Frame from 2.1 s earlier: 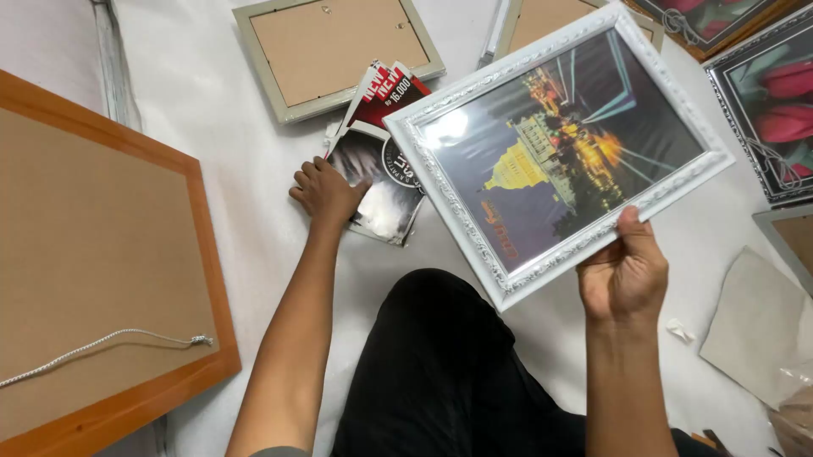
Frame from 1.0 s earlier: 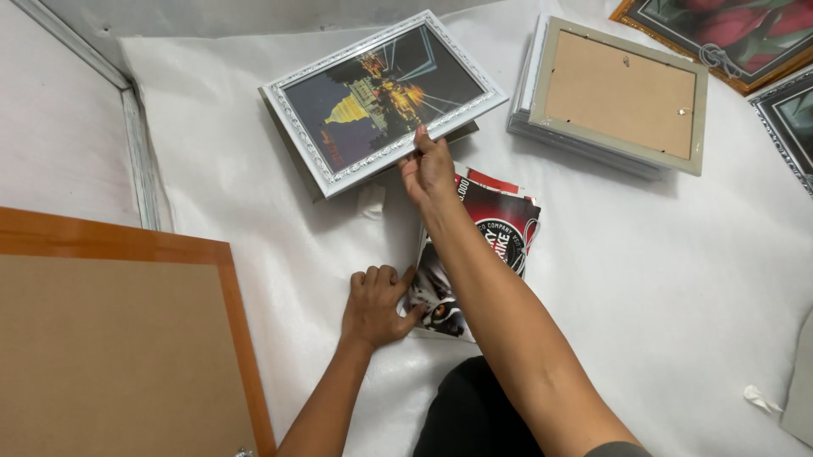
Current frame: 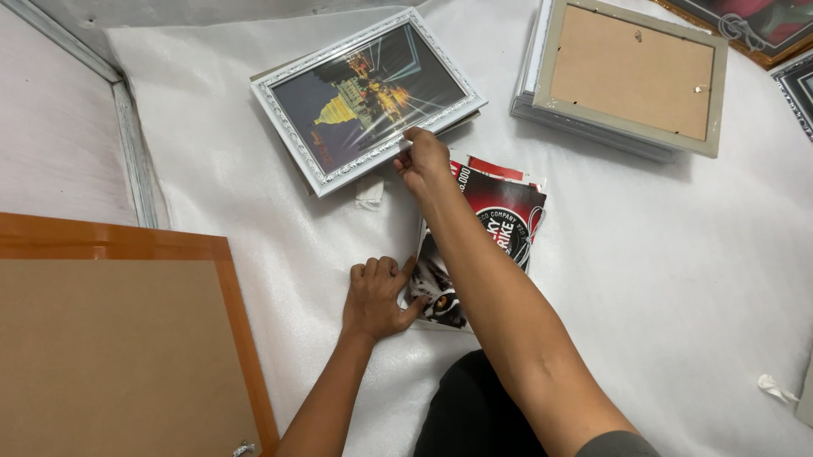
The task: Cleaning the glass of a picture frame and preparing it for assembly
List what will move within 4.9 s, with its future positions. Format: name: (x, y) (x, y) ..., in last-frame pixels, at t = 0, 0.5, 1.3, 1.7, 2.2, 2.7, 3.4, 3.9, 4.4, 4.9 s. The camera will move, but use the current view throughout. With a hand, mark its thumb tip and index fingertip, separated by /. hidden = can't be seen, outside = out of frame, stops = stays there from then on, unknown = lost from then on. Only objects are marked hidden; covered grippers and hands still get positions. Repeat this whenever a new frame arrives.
white ornate frame with building picture: (368, 99) (347, 112) stops
stack of Lucky Strike posters: (486, 248) (477, 259) (428, 255) (442, 243) stops
white cord: (528, 236) (544, 272) (539, 310) (428, 255) stops
grey-beige picture frame: (630, 74) (630, 74) (630, 74) (630, 74) (630, 74) (635, 90) (620, 110) (620, 118) (658, 148) (693, 337)
brown backing board: (631, 74) (631, 74) (631, 74) (631, 74) (631, 74) (640, 88) (624, 108) (626, 117) (662, 147) (699, 337)
left hand: (427, 296)/(416, 257) (424, 306)/(413, 268) (397, 253)/(353, 235) (586, 216)/(546, 191) (613, 220)/(585, 211) (615, 223)/(576, 211) (616, 220)/(576, 214) (614, 220)/(574, 217) (574, 213)/(523, 199) (587, 283)/(571, 283)
right hand: (407, 131)/(413, 139) (521, 294)/(541, 276) (521, 333)/(528, 321) (583, 272)/(577, 252) (713, 161)/(719, 179) (720, 152)/(713, 166) (685, 152)/(690, 168) (697, 152)/(686, 182) (745, 183)/(724, 212) (771, 389)/(754, 415)

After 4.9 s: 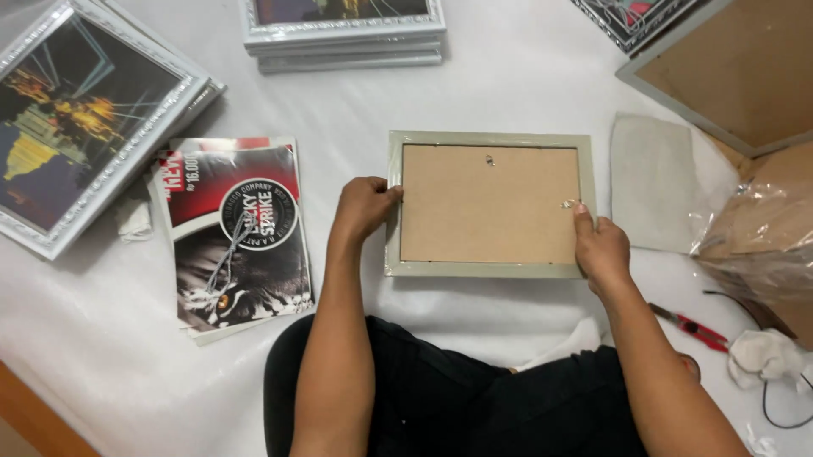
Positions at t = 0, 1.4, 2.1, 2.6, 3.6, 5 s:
grey-beige picture frame: (489, 204) (452, 213) (442, 208) (445, 207) (447, 215) (441, 207)
brown backing board: (489, 204) (452, 213) (442, 208) (446, 207) (448, 215) (442, 207)
left hand: (398, 192)/(391, 195) (379, 215)/(357, 205) (370, 212)/(347, 205) (377, 261)/(377, 242) (381, 257)/(380, 249) (453, 177)/(452, 152)
right hand: (578, 209)/(580, 233) (523, 220)/(530, 234) (513, 221)/(527, 232) (485, 265)/(488, 255) (485, 270)/(494, 258) (464, 269)/(467, 248)

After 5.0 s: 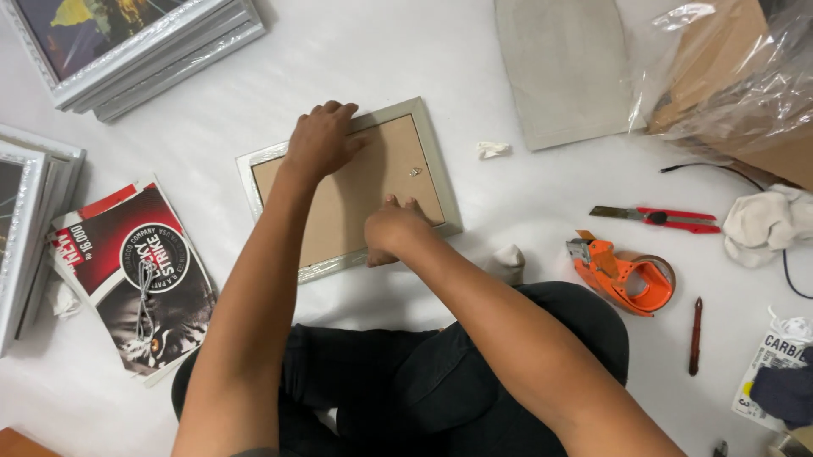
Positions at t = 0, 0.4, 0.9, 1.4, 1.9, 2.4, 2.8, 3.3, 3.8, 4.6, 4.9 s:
grey-beige picture frame: (349, 188) (358, 178) (320, 207) (296, 216) (290, 217) (285, 217) (268, 223) (266, 221) (266, 219) (243, 219) (243, 219)
brown backing board: (349, 188) (360, 179) (317, 207) (295, 216) (287, 217) (282, 218) (319, 213) (310, 207) (311, 207) (347, 173) (279, 117)
left hand: (362, 141)/(353, 109) (375, 119)/(363, 116) (261, 190)/(233, 163) (245, 232)/(230, 236) (247, 238)/(225, 231) (243, 237)/(221, 227) (243, 238)/(223, 228) (241, 237)/(225, 227) (242, 235)/(224, 225) (221, 192)/(219, 215) (205, 180)/(228, 167)
right hand: (374, 263)/(388, 229) (367, 260)/(377, 224) (382, 189)/(386, 192) (413, 185)/(421, 179) (421, 182)/(421, 185) (414, 190)/(411, 194) (415, 190)/(413, 194) (383, 170)/(410, 162) (392, 160)/(392, 158) (436, 134)/(437, 125) (441, 98)/(448, 80)

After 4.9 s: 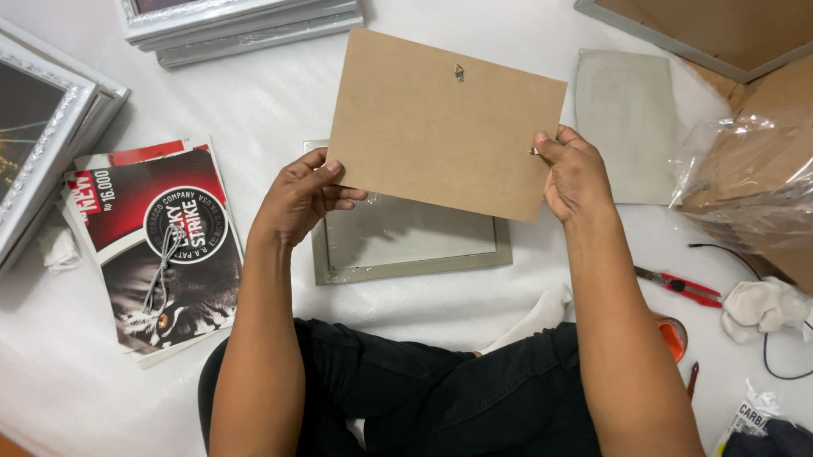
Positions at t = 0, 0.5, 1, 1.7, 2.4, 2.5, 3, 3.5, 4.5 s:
grey-beige picture frame: (409, 213) (409, 213) (409, 213) (398, 174) (405, 166) (405, 166) (405, 166) (405, 166) (402, 179)
brown backing board: (445, 124) (454, 43) (431, 43) stops
clear plastic sheet: (409, 228) (409, 228) (409, 228) (409, 228) (401, 165) (402, 166) (404, 161) (403, 154) (403, 96)
left hand: (334, 164)/(347, 156) (365, 87)/(370, 81) (342, 168)/(311, 138) (328, 174)/(301, 155) (361, 186)/(348, 159) (359, 184)/(351, 163) (358, 209)/(331, 201) (364, 177)/(361, 189) (325, 173)/(302, 179)
right hand: (543, 137)/(545, 124) (546, 119)/(565, 105) (468, 142)/(473, 133) (462, 178)/(491, 148) (446, 188)/(465, 159) (451, 187)/(464, 163) (466, 213)/(481, 205) (463, 183)/(465, 188) (477, 186)/(499, 171)

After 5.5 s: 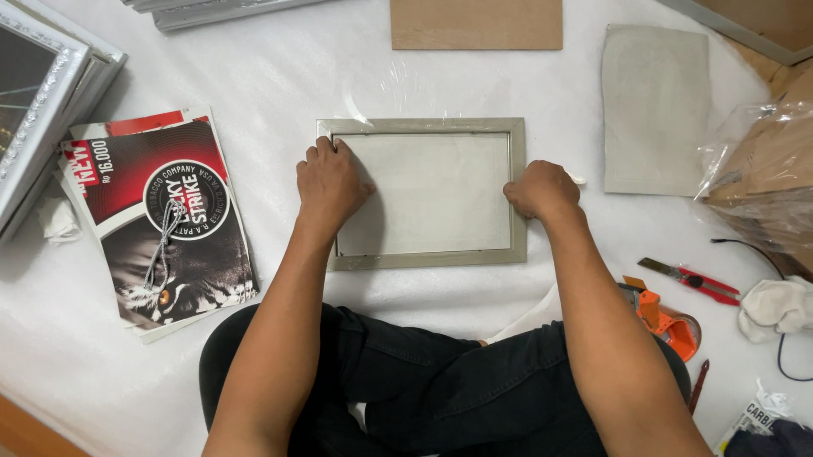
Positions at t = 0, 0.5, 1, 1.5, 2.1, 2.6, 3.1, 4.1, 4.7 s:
grey-beige picture frame: (422, 193) (424, 197) (435, 156) stops
pale grey paper sheet: (422, 193) (421, 197) (480, 70) (683, 71) (652, 69) stops
small white tissue: (579, 180) (579, 180) (579, 180) (579, 180) (579, 180) (579, 180) (579, 180) (570, 147) (435, 105)
left hand: (368, 189)/(338, 147) (370, 191)/(375, 176) (311, 103)/(292, 83) (317, 109)/(307, 100) (415, 179)/(404, 157) (383, 170)/(372, 153) (368, 174)/(355, 156) (313, 110)/(289, 98) (446, 137)/(453, 115)
right hand: (510, 189)/(530, 194) (525, 177)/(552, 156) (582, 95)/(591, 111) (708, 139)/(710, 148) (812, 280)/outside (719, 263)/(719, 247) (705, 259)/(709, 244) (587, 149)/(584, 136) (466, 122)/(471, 120)

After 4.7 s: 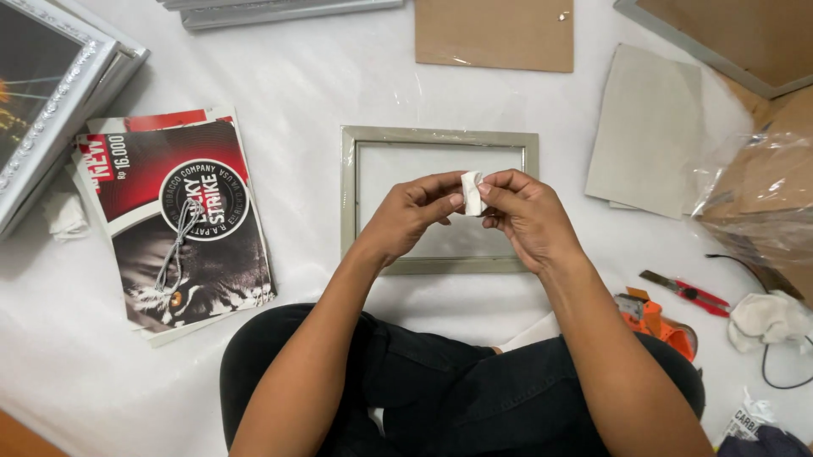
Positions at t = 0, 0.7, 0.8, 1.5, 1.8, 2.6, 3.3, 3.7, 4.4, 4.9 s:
small white tissue: (473, 193) (454, 181) (455, 181) (458, 184) (461, 184) (450, 192) (450, 183) (454, 193) (447, 180) (497, 183)
left hand: (459, 201)/(464, 176) (456, 200)/(451, 182) (452, 195)/(446, 185) (440, 197)/(436, 177) (454, 217)/(449, 215) (431, 188)/(437, 197) (440, 190)/(435, 181) (436, 196)/(445, 188) (440, 186)/(437, 192) (379, 151)/(364, 138)
right hand: (481, 187)/(484, 183) (458, 190)/(457, 187) (461, 186)/(460, 185) (461, 178)/(462, 180) (465, 174)/(466, 178) (462, 197)/(450, 186) (456, 196)/(457, 192) (465, 196)/(456, 184) (460, 200)/(452, 180) (500, 189)/(497, 182)

